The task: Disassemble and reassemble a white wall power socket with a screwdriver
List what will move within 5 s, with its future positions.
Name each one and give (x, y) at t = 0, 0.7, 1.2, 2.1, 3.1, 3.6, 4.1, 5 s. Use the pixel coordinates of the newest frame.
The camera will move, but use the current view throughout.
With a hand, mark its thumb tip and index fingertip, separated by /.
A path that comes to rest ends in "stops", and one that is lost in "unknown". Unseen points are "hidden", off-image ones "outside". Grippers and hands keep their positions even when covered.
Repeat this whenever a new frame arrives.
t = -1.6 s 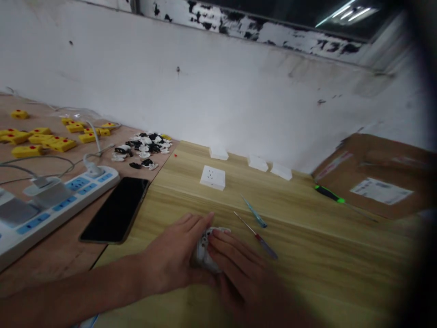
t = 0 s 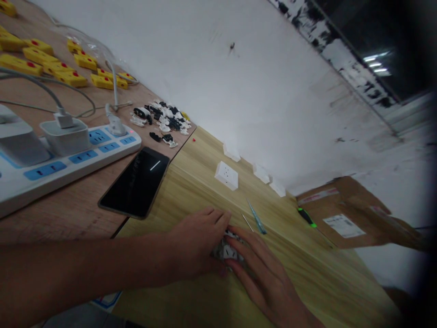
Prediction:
white socket base with exposed mechanism: (229, 249) (229, 246) (230, 247) (229, 251) (221, 249) (232, 254) (216, 249) (228, 241)
left hand: (226, 273)/(234, 217) (227, 274)/(235, 215) (226, 268)/(237, 217) (226, 281)/(233, 217) (221, 268)/(237, 222) (222, 265)/(254, 246) (208, 256)/(231, 243) (217, 251)/(240, 232)
right hand: (234, 261)/(226, 239) (235, 263)/(228, 246) (239, 267)/(232, 246) (235, 259)/(226, 235) (226, 255)/(218, 236) (252, 258)/(242, 241) (241, 260)/(237, 240) (282, 236)/(272, 223)

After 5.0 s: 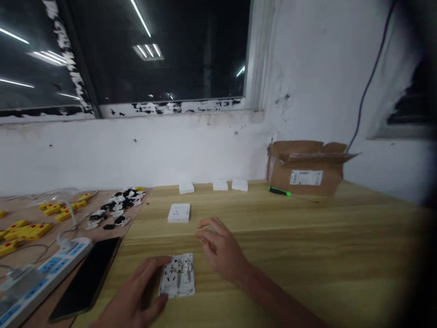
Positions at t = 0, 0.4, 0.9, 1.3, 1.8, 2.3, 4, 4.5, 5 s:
white socket base with exposed mechanism: (178, 275) (187, 266) (183, 276) (191, 276) (192, 278) (192, 288) (201, 188) stops
white socket faceplate: (179, 212) (177, 212) (185, 256) (186, 261) (188, 261) (189, 267) (200, 185) stops
left hand: (159, 292)/(170, 261) (156, 296)/(164, 248) (147, 293)/(156, 245) (146, 298)/(157, 247) (149, 300)/(159, 249) (159, 280)/(163, 249) unknown
right hand: (205, 239)/(193, 235) (174, 218)/(170, 205) (186, 287)/(167, 251) (182, 294)/(163, 258) (182, 292)/(166, 255) (182, 290)/(165, 255) (205, 177)/(200, 168) unknown

